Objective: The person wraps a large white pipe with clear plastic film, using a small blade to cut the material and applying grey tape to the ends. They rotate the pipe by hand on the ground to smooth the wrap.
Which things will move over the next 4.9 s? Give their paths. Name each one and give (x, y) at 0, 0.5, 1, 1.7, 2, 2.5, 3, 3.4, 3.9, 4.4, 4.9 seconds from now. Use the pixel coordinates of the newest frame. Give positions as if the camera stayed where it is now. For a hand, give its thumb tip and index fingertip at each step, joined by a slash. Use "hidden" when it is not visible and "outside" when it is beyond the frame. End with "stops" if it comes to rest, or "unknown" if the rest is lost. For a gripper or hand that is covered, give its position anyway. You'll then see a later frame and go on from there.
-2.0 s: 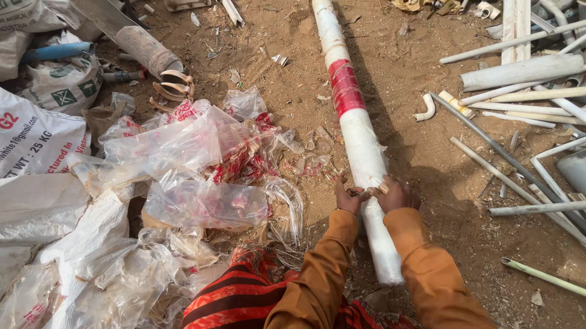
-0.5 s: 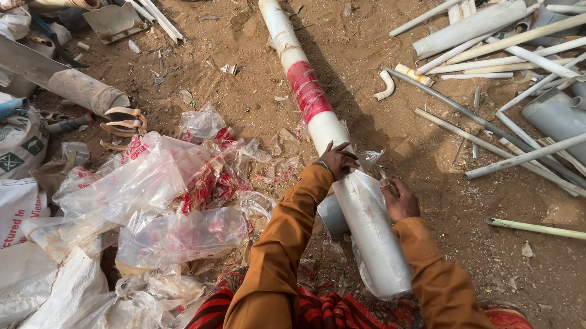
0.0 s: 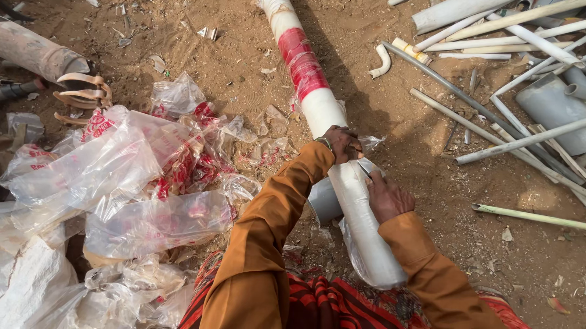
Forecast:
large white pipe with red band: (323, 111) (324, 112) (327, 117) (331, 120) (323, 120) (325, 116) (311, 121) (317, 122) (335, 119) (330, 117) (317, 123)
small knife: (369, 175) (365, 168) (366, 177) (374, 186) (379, 186) (391, 174) (342, 198) (357, 203) (371, 215) (383, 202) (360, 150)
left hand: (357, 156)/(358, 151) (365, 156)/(362, 155) (366, 157)/(362, 157) (365, 160)/(361, 159) (361, 159)/(357, 158) (344, 163)/(339, 145) (309, 168)/(297, 145) (331, 147)/(325, 138) (334, 140)/(331, 143) (364, 131)/(360, 133) (350, 174)/(334, 156)
right hand: (367, 182)/(374, 177) (367, 182)/(371, 180) (368, 184)/(373, 186) (378, 191)/(380, 192) (381, 191)/(382, 193) (378, 179)/(383, 178) (332, 207)/(344, 200) (339, 211)/(354, 206) (363, 216)/(370, 213) (358, 209)/(367, 204) (343, 159)/(346, 156)

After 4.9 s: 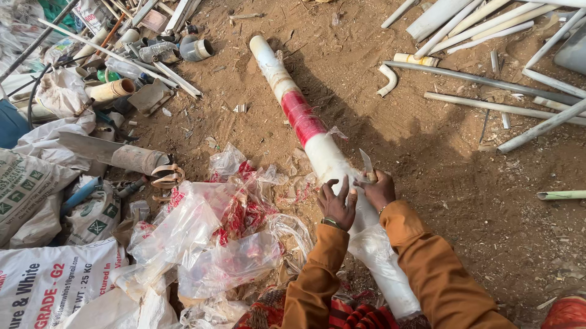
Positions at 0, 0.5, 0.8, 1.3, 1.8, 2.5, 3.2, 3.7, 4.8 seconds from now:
large white pipe with red band: (323, 154) (315, 156) (319, 155) (310, 157) (310, 155) (308, 158) (316, 160) (313, 163) (319, 165)
small knife: (369, 168) hidden hidden hidden hidden (417, 232) stops
torn strip of clear plastic film: (361, 178) (459, 177) (349, 170) (414, 168) (402, 196) (380, 193) (367, 198) (359, 200) (363, 230)
left hand: (360, 193)/(344, 179) (357, 222)/(317, 196) (365, 218)/(319, 194) (338, 227)/(317, 201) (332, 190)/(319, 192) (314, 186)/(313, 188) (344, 204)/(337, 198) (348, 235)/(312, 203) (347, 207)/(332, 207)
right hand: (359, 179)/(363, 175) (424, 172)/(424, 172) (345, 176)/(357, 173) (407, 179)/(413, 176) (388, 207)/(405, 209) (373, 202)/(383, 195) (332, 187)/(340, 182) (359, 197)/(356, 195) (373, 237)/(378, 235)

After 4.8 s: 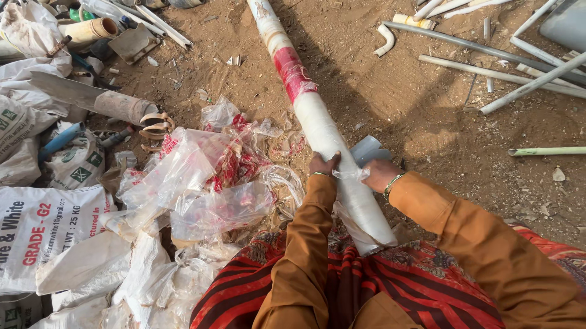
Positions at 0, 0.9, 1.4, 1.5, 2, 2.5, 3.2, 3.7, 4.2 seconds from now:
large white pipe with red band: (313, 115) (315, 110) (319, 116) (316, 106) (315, 100) (317, 104) (316, 109) (318, 110) (317, 115)
torn strip of clear plastic film: (353, 174) (403, 154) (393, 164) (393, 157) (412, 151) (350, 168) (376, 215) (375, 208) (395, 160)
left hand: (339, 154)/(324, 156) (339, 219)/(330, 179) (334, 174)/(328, 170) (331, 163)/(331, 167) (344, 145)/(332, 151) (347, 154)/(321, 155) (353, 157)/(321, 156) (370, 209)/(335, 164) (366, 227)/(343, 185)
right hand: (362, 179)/(366, 178) (388, 147)/(381, 157) (374, 154)/(371, 166) (371, 147)/(368, 159) (383, 150)/(385, 165) (355, 179)/(367, 169) (382, 219)/(382, 208) (369, 201)/(379, 194) (390, 171)/(390, 174)

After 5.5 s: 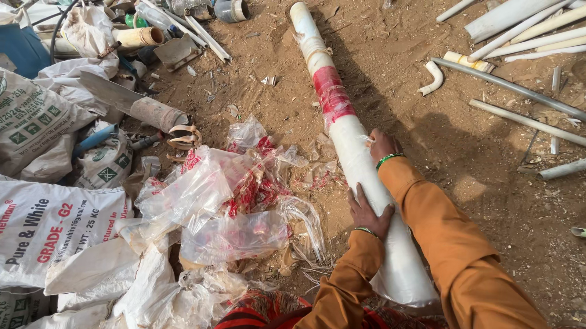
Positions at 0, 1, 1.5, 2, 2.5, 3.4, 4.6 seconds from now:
large white pipe with red band: (350, 139) (352, 141) (358, 144) (352, 141) (358, 149) (363, 152) (386, 149)
short grey pipe piece: (415, 201) (415, 201) (415, 201) (415, 201) (415, 201) (415, 201) (379, 215)
torn strip of clear plastic film: (368, 141) (274, 233) (310, 215) (238, 213) hidden hidden hidden
left hand: (393, 208)/(355, 184) (375, 199)/(356, 192) (307, 207)/(300, 208) (244, 225)/(236, 221) (373, 206)/(345, 191) (405, 230)/(361, 200) (382, 214)/(375, 209)
right hand: (368, 145)/(373, 141) (289, 238)/(287, 227) (319, 205)/(327, 183) (382, 178)/(387, 178) (363, 187)/(370, 188) (388, 198)/(397, 197) (419, 213)/(433, 206)

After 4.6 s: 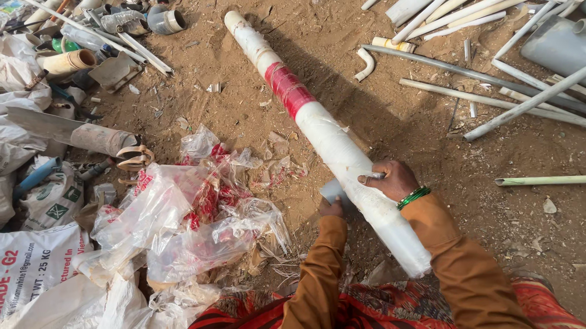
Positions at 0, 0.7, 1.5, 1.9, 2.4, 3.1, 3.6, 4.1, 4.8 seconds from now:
large white pipe with red band: (320, 128) (299, 148) (296, 146) (295, 143) (291, 142) (292, 142) (293, 135) (289, 131) (281, 137)
small knife: (392, 205) (392, 205) (392, 205) (392, 205) (392, 205) (396, 197) (304, 164) (308, 159) (304, 163)
short grey pipe piece: (335, 193) (294, 191) stops
left hand: (338, 192)/(333, 188) (308, 190)/(308, 199) (348, 233)/(315, 219) (339, 227)/(317, 213) (312, 197)/(305, 196) (304, 186)/(302, 190) (311, 183)/(313, 181) (309, 170)/(312, 169) (301, 170)/(302, 172)
right hand: (359, 182)/(372, 173) (340, 225)/(330, 200) (325, 192)/(338, 196) (311, 223)/(327, 221) (332, 261)/(331, 248) (390, 206)/(403, 195) (306, 161)/(317, 161) (309, 161)/(319, 155) (306, 165)/(310, 159)

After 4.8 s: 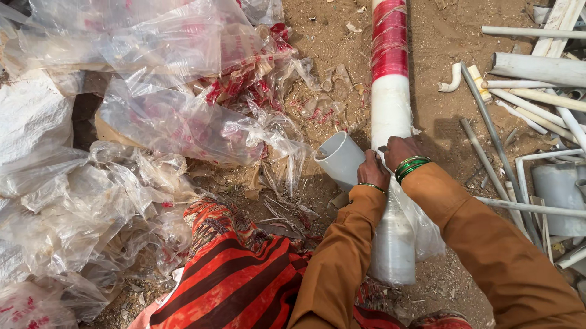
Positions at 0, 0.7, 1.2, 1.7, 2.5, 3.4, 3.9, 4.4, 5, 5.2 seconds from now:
large white pipe with red band: (391, 108) (394, 112) (393, 109) (393, 103) (399, 113) (395, 107) (395, 103) (388, 113) (381, 137) (383, 142)
small knife: (385, 149) (382, 147) (387, 145) (386, 140) (394, 141) (383, 141) (387, 139) hidden hidden hidden
short grey pipe piece: (342, 159) (342, 159) (342, 159) (342, 159) (342, 159) (342, 159) (342, 159) (342, 159) (338, 180) (326, 182)
left hand: (379, 154)/(375, 156) (380, 158)/(378, 157) (380, 157)/(376, 157) (380, 155)/(377, 155) (388, 155)/(373, 157) (385, 152)/(380, 154) (383, 152)/(381, 153) (396, 158)/(392, 156) (345, 173)/(332, 163) (332, 184)/(315, 174)
right hand: (385, 154)/(389, 149) (389, 148)/(389, 143) (395, 148)/(394, 145) (391, 153)/(392, 145) (404, 144)/(396, 136) (393, 143)/(389, 142) (399, 142)/(393, 139) (401, 171)/(399, 175) (386, 195)/(378, 204) (390, 198)/(371, 206)

